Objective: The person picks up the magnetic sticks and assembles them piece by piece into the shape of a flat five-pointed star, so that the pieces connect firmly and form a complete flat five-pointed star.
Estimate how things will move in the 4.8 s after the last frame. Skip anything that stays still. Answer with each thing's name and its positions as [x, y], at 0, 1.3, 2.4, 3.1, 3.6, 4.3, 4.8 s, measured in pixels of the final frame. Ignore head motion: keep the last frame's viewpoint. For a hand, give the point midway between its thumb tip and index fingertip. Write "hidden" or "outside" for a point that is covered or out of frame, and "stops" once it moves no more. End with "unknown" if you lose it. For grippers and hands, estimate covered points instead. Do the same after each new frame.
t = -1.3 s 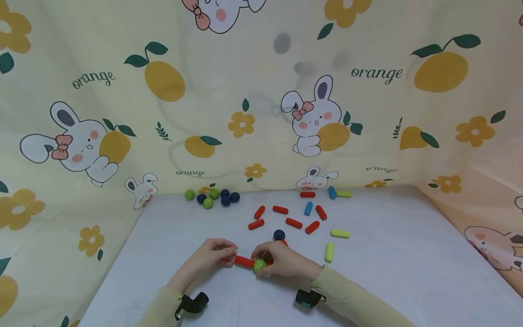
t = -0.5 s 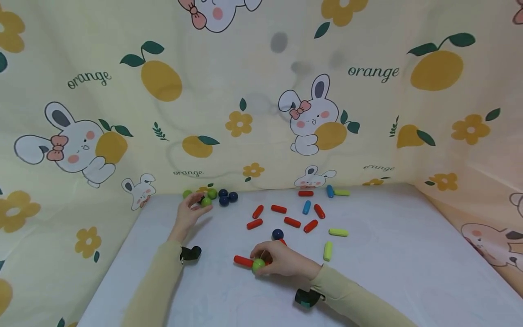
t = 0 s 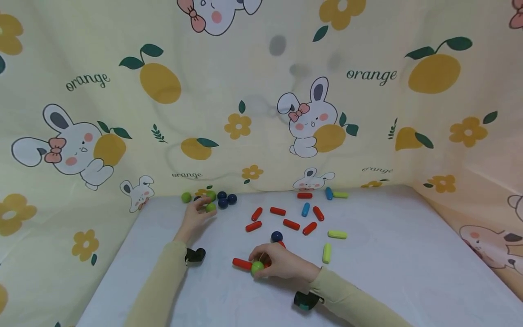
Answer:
magnetic stick and ball assembly: [257, 267] [258, 267] [271, 269] [265, 272] [259, 281] [257, 285] [258, 289]
green magnetic ball: [210, 207] [225, 255] [226, 256] [229, 242] [237, 240] [245, 239] [246, 242]
left hand: [219, 205] [231, 249] [234, 253] [236, 239] [248, 240] [254, 242] [255, 243]
right hand: [256, 267] [256, 266] [270, 237] [284, 245] [288, 262] [314, 253] [326, 256]

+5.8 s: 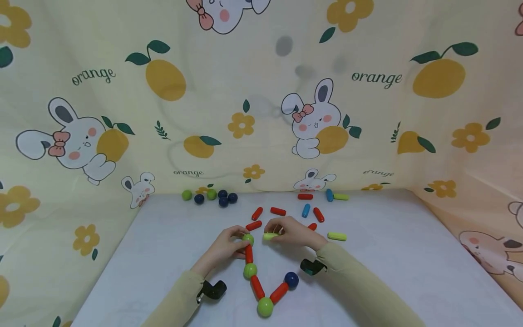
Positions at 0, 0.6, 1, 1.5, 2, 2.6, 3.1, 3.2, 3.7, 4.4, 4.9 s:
magnetic stick and ball assembly: [257, 288] [258, 289] [258, 290] [258, 290] [258, 291] [286, 286] [296, 274] [296, 274] [281, 279] [280, 284] [294, 279]
green magnetic ball: [248, 240] [250, 240] [250, 241] [250, 241] [250, 242] [249, 255] [248, 270] stops
lime green magnetic stick: [272, 236] [262, 236] [262, 234] [262, 236] [261, 237] [259, 242] [255, 255] stops
left hand: [255, 238] [256, 238] [256, 238] [257, 239] [258, 239] [257, 248] [256, 261] [256, 261] [255, 266] [257, 263] [254, 253]
right hand: [272, 236] [264, 236] [263, 234] [281, 236] [292, 277] [303, 256] [294, 241] [294, 239] [281, 274] [278, 278] [263, 257]

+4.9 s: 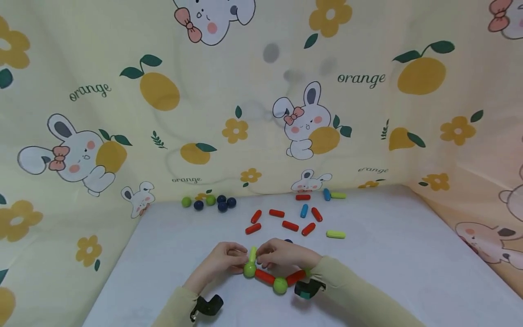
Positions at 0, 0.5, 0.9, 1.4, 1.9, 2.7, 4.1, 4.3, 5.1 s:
dark blue magnetic ball: [222, 207] [222, 207] [222, 207] [222, 207] [222, 207] [222, 207] [245, 243] stops
left hand: [253, 255] [253, 261] [251, 258] [235, 232] [224, 199] [227, 195] [252, 238] [252, 240] [252, 244]
right hand: [262, 258] [260, 257] [257, 260] [257, 262] [257, 262] [257, 263] [256, 263] [257, 263] [281, 235]

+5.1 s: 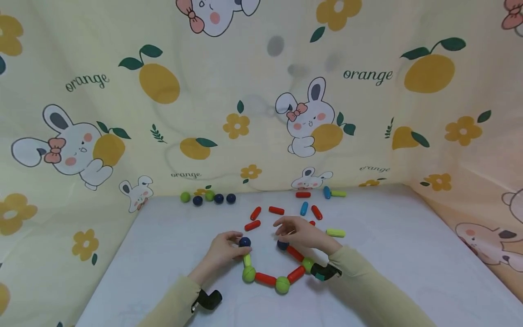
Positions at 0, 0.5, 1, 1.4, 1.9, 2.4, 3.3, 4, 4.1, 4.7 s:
magnetic stick and ball assembly: [296, 275] [289, 280] [269, 290] stops
green magnetic ball: [249, 274] [242, 272] [232, 264] [229, 261] [229, 262] [229, 261] [230, 261] [230, 261] [230, 260] [236, 256]
lime green magnetic stick: [247, 260] [245, 251] [240, 246] [240, 246] [241, 245] [242, 244] [240, 248] [240, 248] [240, 248] [247, 246]
dark blue magnetic ball: [244, 243] [246, 240] [246, 237] [247, 237] [248, 237] [249, 234] [250, 234] [250, 234] [250, 234] [259, 234]
red magnetic stick: [289, 223] [289, 223] [289, 223] [289, 223] [286, 222] [273, 230] [262, 238] [264, 238] [265, 237] [273, 241]
left hand: [252, 241] [251, 248] [247, 242] [247, 241] [247, 241] [249, 239] [257, 234] [257, 233] [257, 233] [266, 232]
right hand: [281, 232] [285, 242] [296, 257] [294, 223] [289, 221] [275, 230] [264, 236] [298, 249] [300, 255] [298, 256]

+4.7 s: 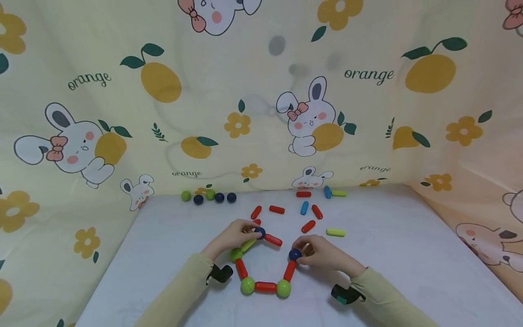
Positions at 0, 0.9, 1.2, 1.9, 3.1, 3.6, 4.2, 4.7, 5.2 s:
magnetic stick and ball assembly: [266, 287] [266, 287] [265, 287] [265, 283] [241, 278] [241, 277] [242, 267] stops
green magnetic ball: [236, 255] [241, 253] [241, 253] [239, 251] [216, 249] [216, 249] [218, 241] stops
lime green magnetic stick: [248, 245] [254, 246] [254, 246] [251, 244] [229, 242] [228, 242] [229, 234] stops
dark blue magnetic ball: [260, 233] [266, 238] [266, 238] [263, 235] [240, 232] [240, 233] [240, 226] stops
red magnetic stick: [274, 240] [280, 247] [279, 247] [275, 243] [252, 239] [253, 239] [252, 231] stops
red magnetic stick: [257, 222] [257, 222] [257, 222] [257, 222] [251, 225] [268, 224] [284, 236] [277, 238] [276, 239]
left hand: [266, 231] [264, 232] [251, 238] [245, 249] [222, 247] [221, 247] [222, 240] stops
right hand: [298, 255] [297, 254] [297, 254] [294, 248] [259, 223] [275, 223] [292, 235] [285, 237] [283, 231]

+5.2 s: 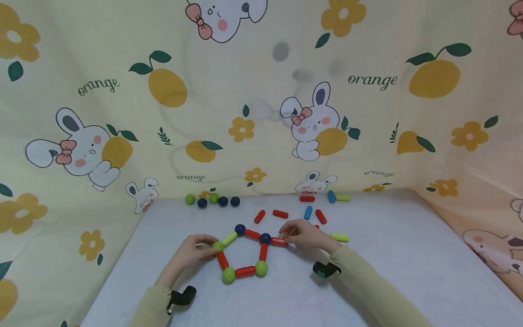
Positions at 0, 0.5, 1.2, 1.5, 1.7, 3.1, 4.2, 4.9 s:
magnetic stick and ball assembly: [245, 272] [244, 272] [244, 272] [244, 271] [245, 273] [245, 272] [245, 273] [240, 285]
green magnetic ball: [218, 246] [217, 248] [217, 248] [217, 247] [217, 247] [217, 248] [216, 250] [224, 281]
lime green magnetic stick: [230, 239] [229, 240] [229, 239] [228, 239] [228, 240] [228, 239] [228, 240] [226, 263]
dark blue magnetic ball: [239, 230] [238, 231] [238, 229] [238, 230] [238, 230] [238, 230] [238, 231] [228, 248]
red magnetic stick: [253, 234] [251, 235] [251, 235] [251, 234] [251, 235] [250, 235] [251, 235] [243, 244]
red magnetic stick: [279, 243] [278, 242] [278, 242] [278, 241] [279, 242] [278, 242] [278, 242] [268, 232]
red magnetic stick: [280, 213] [280, 213] [279, 214] [281, 214] [283, 215] [275, 264] [275, 262] [282, 249]
left hand: [223, 245] [222, 246] [222, 246] [222, 246] [222, 246] [222, 247] [225, 234] [232, 239]
right hand: [286, 235] [288, 213] [285, 214] [287, 214] [288, 215] [281, 262] [272, 281] [285, 268]

